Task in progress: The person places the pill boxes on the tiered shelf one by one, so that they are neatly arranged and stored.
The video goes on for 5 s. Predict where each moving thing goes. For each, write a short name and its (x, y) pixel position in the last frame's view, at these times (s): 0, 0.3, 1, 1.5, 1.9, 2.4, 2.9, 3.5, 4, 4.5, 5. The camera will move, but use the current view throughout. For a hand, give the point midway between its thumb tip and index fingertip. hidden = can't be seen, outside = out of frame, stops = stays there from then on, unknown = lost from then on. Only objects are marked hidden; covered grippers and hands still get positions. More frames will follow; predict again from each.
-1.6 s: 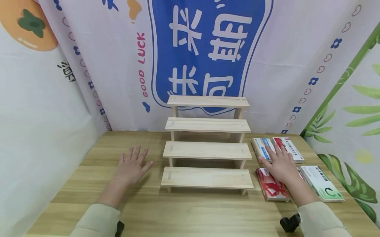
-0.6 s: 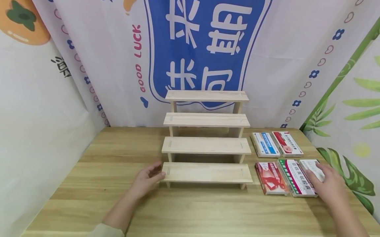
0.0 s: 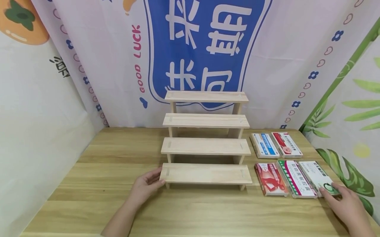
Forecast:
white and light green pill box: (319, 177) (319, 178) (319, 172) (296, 133) (268, 109) (230, 95) (202, 94) (193, 95) (192, 93) stops
right hand: (323, 185) (323, 187) (326, 180) (304, 143) (276, 117) (237, 101) (209, 98) (200, 97) (200, 95) (200, 92) (214, 95)

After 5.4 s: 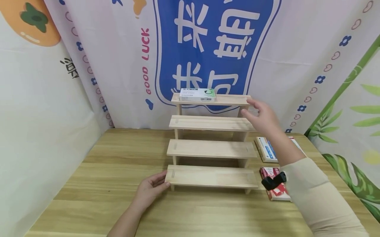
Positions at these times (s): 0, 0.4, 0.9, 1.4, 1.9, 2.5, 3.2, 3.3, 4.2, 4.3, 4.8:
white pill box with magenta and green stripes: (303, 183) (303, 183) (303, 183) (303, 183) (304, 183) (305, 183) (307, 182) (308, 180) (296, 131) (291, 125) (265, 107)
right hand: (239, 104) (260, 118) (283, 143) (293, 167) (300, 182) (302, 191) (307, 191) (309, 189) (299, 143) (294, 137) (268, 116)

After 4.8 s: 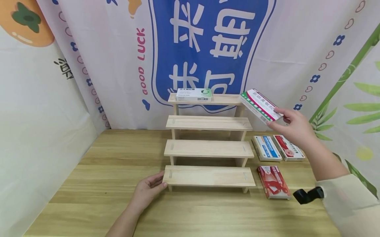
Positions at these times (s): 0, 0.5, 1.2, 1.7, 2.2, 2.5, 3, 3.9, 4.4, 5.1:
white pill box with magenta and green stripes: (261, 107) (242, 101) (237, 98) (232, 96) stops
right hand: (264, 115) (246, 109) (246, 102) (243, 97) (241, 95) (244, 97) (259, 109) (273, 156) (271, 176) (269, 185)

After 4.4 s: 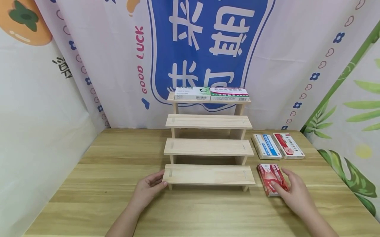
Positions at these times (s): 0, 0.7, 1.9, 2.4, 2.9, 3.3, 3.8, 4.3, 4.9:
red pill box: (273, 180) (274, 179) (279, 162) (272, 138) (239, 124) (215, 122) (194, 123) (190, 122) (189, 119)
right hand: (271, 174) (268, 184) (279, 168) (273, 144) (242, 129) (217, 126) (197, 127) (193, 124) (198, 121)

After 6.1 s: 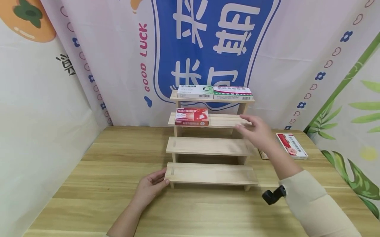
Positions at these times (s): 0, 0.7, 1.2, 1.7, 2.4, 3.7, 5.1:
white pill box with red swoosh: (292, 145) (292, 145) (292, 145) (291, 145) (291, 145) (277, 116) (233, 121)
right hand: (232, 120) (276, 132) (289, 143) (292, 151) (291, 153) (284, 128) (244, 125)

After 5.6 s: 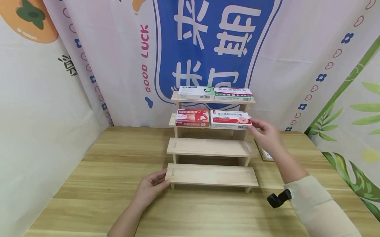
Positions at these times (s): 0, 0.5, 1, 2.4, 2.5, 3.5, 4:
blue and white pill box: (266, 153) (266, 153) (266, 153) (270, 147) (270, 147) (280, 139) (280, 122)
right hand: (243, 122) (242, 122) (258, 126) (265, 153) (265, 153) (279, 144) (282, 130)

